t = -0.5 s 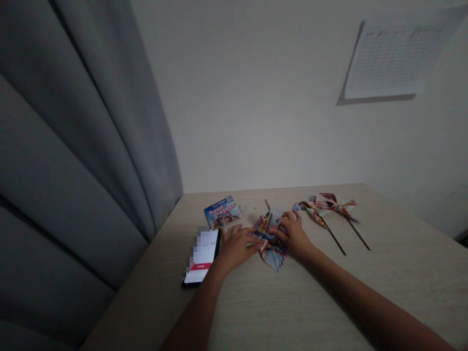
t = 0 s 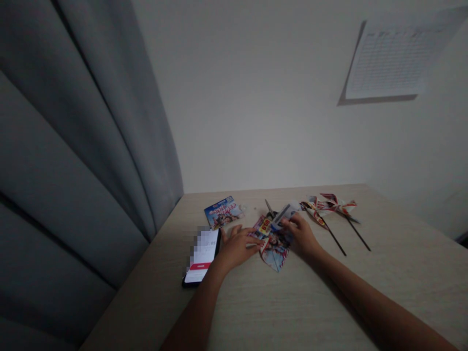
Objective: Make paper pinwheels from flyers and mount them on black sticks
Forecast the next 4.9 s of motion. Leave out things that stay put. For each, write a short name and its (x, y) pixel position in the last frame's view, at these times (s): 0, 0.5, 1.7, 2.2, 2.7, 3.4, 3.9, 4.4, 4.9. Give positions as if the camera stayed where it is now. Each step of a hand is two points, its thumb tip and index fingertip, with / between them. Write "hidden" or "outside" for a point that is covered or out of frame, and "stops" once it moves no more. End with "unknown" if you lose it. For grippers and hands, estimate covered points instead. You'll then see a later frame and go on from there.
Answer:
glue bottle with blue cap: (285, 219) (295, 210) (292, 212) stops
partly folded flyer pinwheel: (271, 242) (272, 241) (267, 238) (264, 238) stops

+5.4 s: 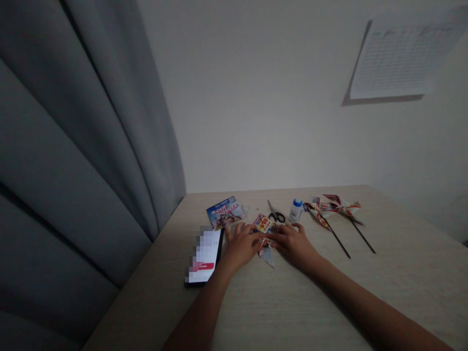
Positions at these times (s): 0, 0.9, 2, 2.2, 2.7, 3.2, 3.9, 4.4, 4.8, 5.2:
partly folded flyer pinwheel: (265, 237) (264, 238) (263, 237) (263, 237) (264, 237) (264, 237) (262, 238) (267, 237) (268, 238) (272, 246)
left hand: (262, 242)/(267, 237) (262, 242)/(266, 236) (264, 242)/(265, 235) (265, 242)/(266, 236) (264, 243)/(269, 236) (265, 243)/(269, 237) (260, 247)/(261, 238) (257, 239)/(262, 233) (264, 248)/(267, 245) (259, 250)/(267, 249)
right hand: (273, 244)/(265, 237) (273, 242)/(266, 238) (272, 243)/(267, 239) (272, 243)/(267, 239) (273, 243)/(268, 240) (273, 243)/(268, 239) (275, 239)/(270, 237) (299, 219)/(293, 213) (299, 220)/(289, 212) (299, 221)/(289, 208)

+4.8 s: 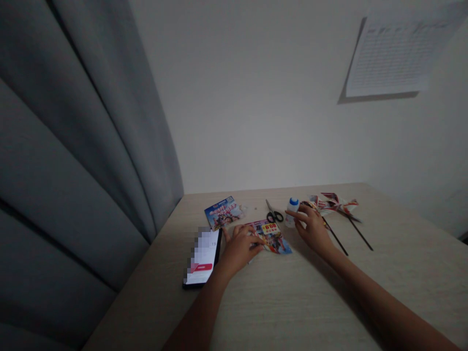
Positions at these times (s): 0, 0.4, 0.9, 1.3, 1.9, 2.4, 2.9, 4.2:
glue bottle with blue cap: (291, 213) (290, 217) (282, 223) (274, 227) (270, 229) (273, 227) (283, 221) (294, 211)
left hand: (262, 248)/(265, 245) (257, 249)/(266, 248) (263, 250)/(265, 246) (261, 247)/(257, 235) (261, 249)/(256, 234) (261, 248)/(255, 234) (261, 248)/(258, 235) (256, 240)/(255, 226)
right hand: (297, 219)/(287, 211) (297, 220)/(287, 207) (280, 228)/(280, 226) (271, 236)/(276, 237) (269, 239)/(276, 239) (270, 235)/(274, 237) (290, 223)/(283, 209) (288, 246)/(282, 245)

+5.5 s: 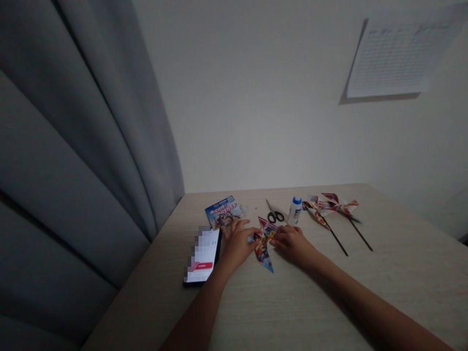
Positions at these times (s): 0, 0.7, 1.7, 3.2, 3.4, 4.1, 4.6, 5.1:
left hand: (258, 242)/(260, 233) (260, 243)/(264, 240) (260, 244)/(264, 238) (261, 241)/(263, 235) (263, 243)/(265, 240) (262, 243)/(264, 238) (265, 244)/(264, 245) (260, 240)/(262, 237)

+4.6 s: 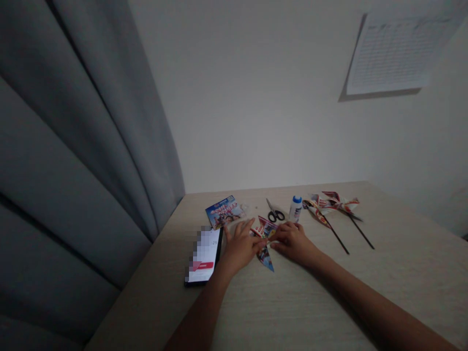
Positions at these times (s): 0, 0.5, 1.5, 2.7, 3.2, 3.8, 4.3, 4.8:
glue bottle with blue cap: (295, 210) (295, 210) (295, 210) (295, 210) (296, 210) (286, 221) (275, 225) (285, 220)
partly folded flyer pinwheel: (265, 241) (264, 240) (264, 240) (267, 244) (268, 243) (272, 248) stops
left hand: (265, 243)/(265, 244) (261, 239)/(263, 236) (262, 250)/(260, 232) (257, 245)/(260, 237) (258, 245)/(260, 241) (262, 248)/(267, 241) stops
right hand: (272, 245)/(269, 242) (271, 245)/(269, 242) (272, 246)/(269, 243) (283, 229)/(280, 228) (302, 218)/(289, 207) (284, 227)/(281, 218) (271, 235)/(277, 236) (280, 225)/(280, 226)

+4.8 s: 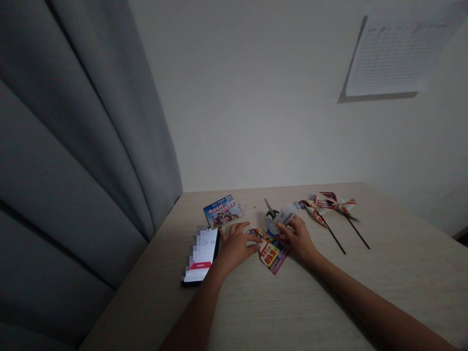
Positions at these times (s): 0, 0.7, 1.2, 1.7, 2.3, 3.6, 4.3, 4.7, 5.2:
glue bottle with blue cap: (283, 219) (291, 216) (272, 224) (281, 218) (290, 210) stops
partly folded flyer pinwheel: (271, 247) (272, 245) (270, 248) (271, 245) (272, 243) (268, 240) stops
left hand: (259, 249)/(262, 242) (259, 248)/(262, 242) (259, 249)/(261, 242) (259, 249)/(261, 242) (259, 249)/(262, 242) (259, 247)/(260, 241) (261, 244)/(261, 241) (260, 240)/(256, 228) (259, 238)/(257, 231)
right hand: (278, 225)/(278, 225) (294, 220)/(288, 210) (270, 234)/(275, 234) unknown

